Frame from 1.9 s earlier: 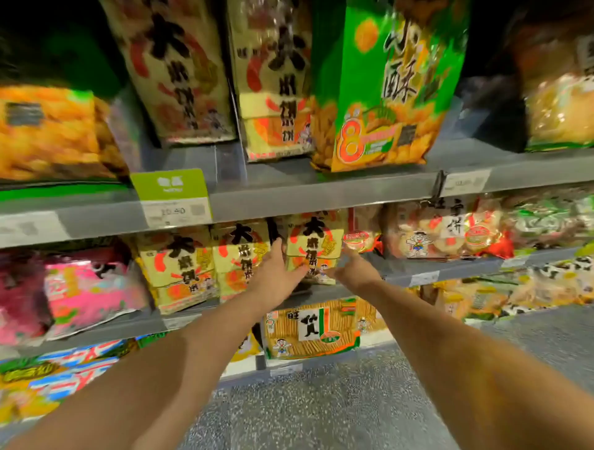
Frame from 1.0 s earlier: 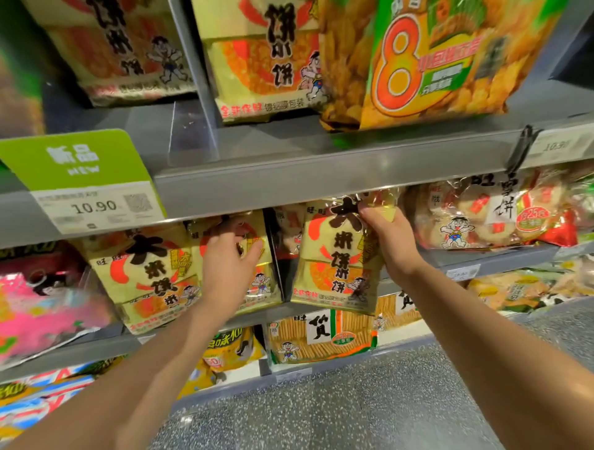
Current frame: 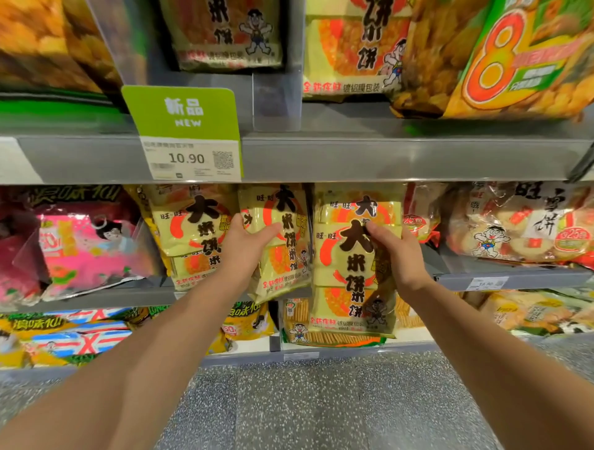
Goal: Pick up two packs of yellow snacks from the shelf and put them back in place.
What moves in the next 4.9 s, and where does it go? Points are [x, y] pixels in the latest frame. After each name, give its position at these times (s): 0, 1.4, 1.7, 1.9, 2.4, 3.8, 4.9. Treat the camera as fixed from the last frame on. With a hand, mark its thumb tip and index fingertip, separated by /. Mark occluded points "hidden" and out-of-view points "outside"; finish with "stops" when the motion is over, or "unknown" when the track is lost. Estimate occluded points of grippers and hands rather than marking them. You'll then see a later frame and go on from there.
yellow rice cracker pack: [355, 261] hidden hidden hidden hidden hidden outside
yellow rice cracker pack: [278, 239] hidden hidden hidden outside outside outside

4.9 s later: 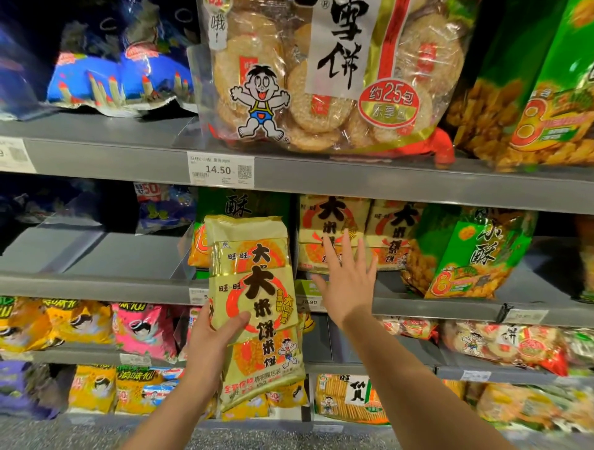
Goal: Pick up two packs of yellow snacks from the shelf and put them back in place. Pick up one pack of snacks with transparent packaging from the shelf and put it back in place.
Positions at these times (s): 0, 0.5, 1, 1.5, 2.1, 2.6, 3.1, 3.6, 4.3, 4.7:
yellow rice cracker pack: [256, 308] [266, 302] [326, 273] [340, 239] [335, 238] [334, 235] [328, 235] [330, 238] [330, 244] [330, 244]
clear snow cracker bag with red trim: [334, 46] [334, 46] [334, 46] [334, 46] [334, 46] [334, 46] [334, 46] [334, 46] [334, 46] [339, 34]
left hand: [254, 314]/[233, 287] [266, 314]/[252, 292] [321, 278]/[307, 256] [338, 288]/[308, 239] [341, 304]/[323, 261] [333, 289]/[327, 254] [329, 280]/[325, 244] [327, 289]/[325, 258] [290, 184]/[274, 156] [269, 124]/[197, 65]
right hand: [312, 269]/[328, 230] [320, 251]/[335, 222] [328, 311]/[362, 269] [367, 245]/[377, 235] [344, 308]/[340, 295] [328, 296]/[328, 276] [330, 288]/[331, 252] [329, 294]/[328, 265] [388, 182]/[379, 166] [411, 19]/[471, 40]

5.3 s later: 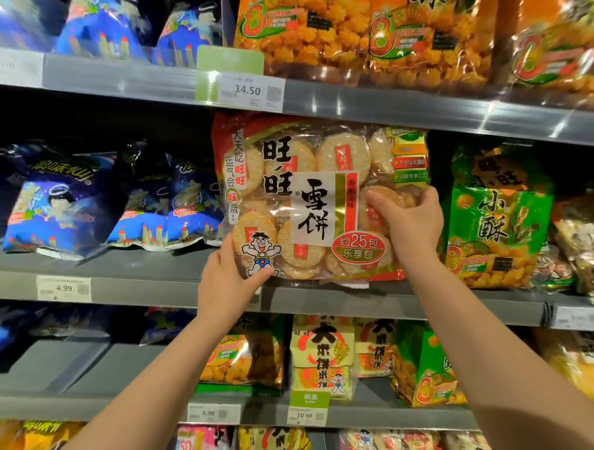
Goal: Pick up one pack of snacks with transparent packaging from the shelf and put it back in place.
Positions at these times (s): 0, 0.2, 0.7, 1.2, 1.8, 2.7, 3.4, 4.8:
clear snow cracker bag with red trim: [320, 199] [325, 204] [330, 214] [412, 235] [527, 362] outside [407, 447] [392, 432]
left hand: [272, 266]/[234, 233] [276, 268]/[239, 238] [263, 267]/[243, 253] [305, 283]/[269, 245] [417, 441]/[393, 412] outside outside outside/[389, 428]
right hand: [369, 192]/[403, 185] [372, 190]/[407, 189] [371, 199]/[410, 209] [458, 239]/[509, 242] outside outside [443, 434]/[460, 440] outside/[437, 445]

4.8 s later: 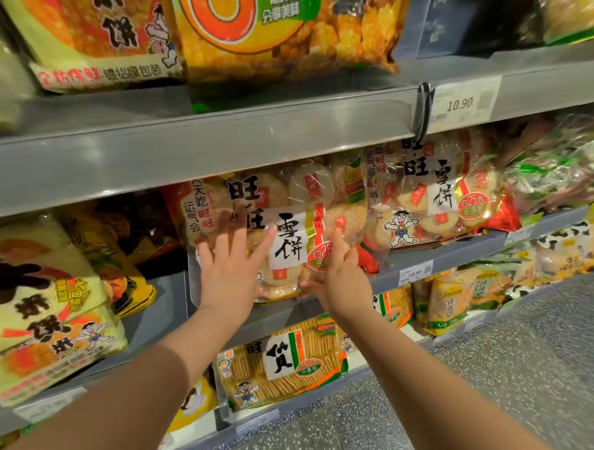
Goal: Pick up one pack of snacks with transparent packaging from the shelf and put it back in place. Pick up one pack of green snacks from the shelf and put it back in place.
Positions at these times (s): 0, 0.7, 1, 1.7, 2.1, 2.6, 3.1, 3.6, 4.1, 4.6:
clear snow cracker bag with red trim: [278, 232] [274, 236] [277, 237] [289, 254] stops
green snack bag: [288, 37] [288, 37] [288, 37] [288, 37] [300, 37] [286, 38] [273, 32] [271, 29] hidden hidden
left hand: [255, 298]/[264, 224] [259, 267]/[247, 184] [257, 268]/[249, 217] unknown
right hand: [301, 279]/[341, 225] [273, 236]/[316, 234] [276, 240]/[288, 223] outside outside outside outside unknown

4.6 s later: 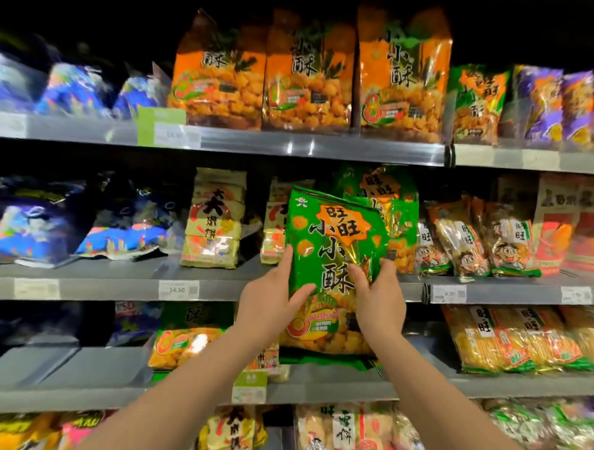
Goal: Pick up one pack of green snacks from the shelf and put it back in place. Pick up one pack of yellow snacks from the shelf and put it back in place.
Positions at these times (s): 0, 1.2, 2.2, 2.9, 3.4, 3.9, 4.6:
green snack bag: [334, 274] [331, 241] [330, 242] [309, 228] [299, 221] [294, 220] [298, 217]
yellow rice cracker pack: [278, 221] [282, 226] [249, 219] [226, 220] [216, 223] stops
left hand: [315, 280]/[289, 235] [286, 263]/[269, 223] [231, 242]/[236, 209] [204, 259]/[206, 223] [243, 261]/[236, 252] [277, 258]/[265, 252] [230, 234]/[230, 241]
right hand: [353, 262]/[376, 259] [338, 217]/[366, 218] [343, 217]/[370, 220] [319, 204]/[345, 208] [310, 204]/[332, 204] [296, 248]/[316, 224] [266, 237]/[272, 225]

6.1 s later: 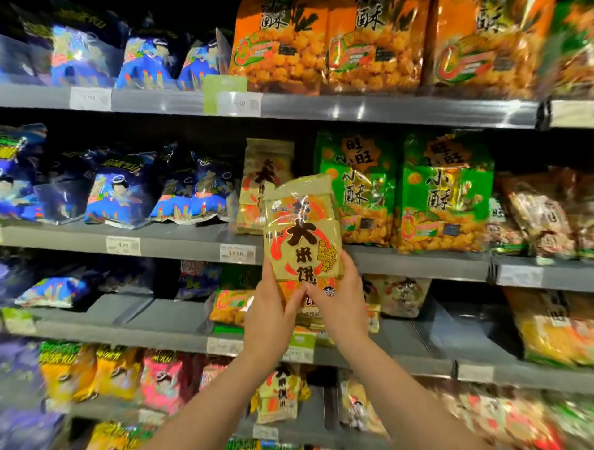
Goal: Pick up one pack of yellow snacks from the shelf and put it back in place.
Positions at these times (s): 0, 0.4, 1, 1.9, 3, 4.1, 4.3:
yellow rice cracker pack: [303, 243] [342, 325] [424, 357] [365, 307] [362, 305] stops
left hand: [309, 283]/[274, 246] [356, 374]/[321, 331] [410, 385]/[404, 355] [364, 332]/[361, 304] [354, 318]/[355, 289] [346, 345]/[351, 302] [353, 339]/[356, 302]
right hand: [302, 282]/[339, 248] [350, 371]/[378, 329] [437, 382]/[444, 366] [373, 323]/[391, 304] [360, 320]/[372, 292] [370, 302]/[392, 293] [384, 301]/[393, 294]

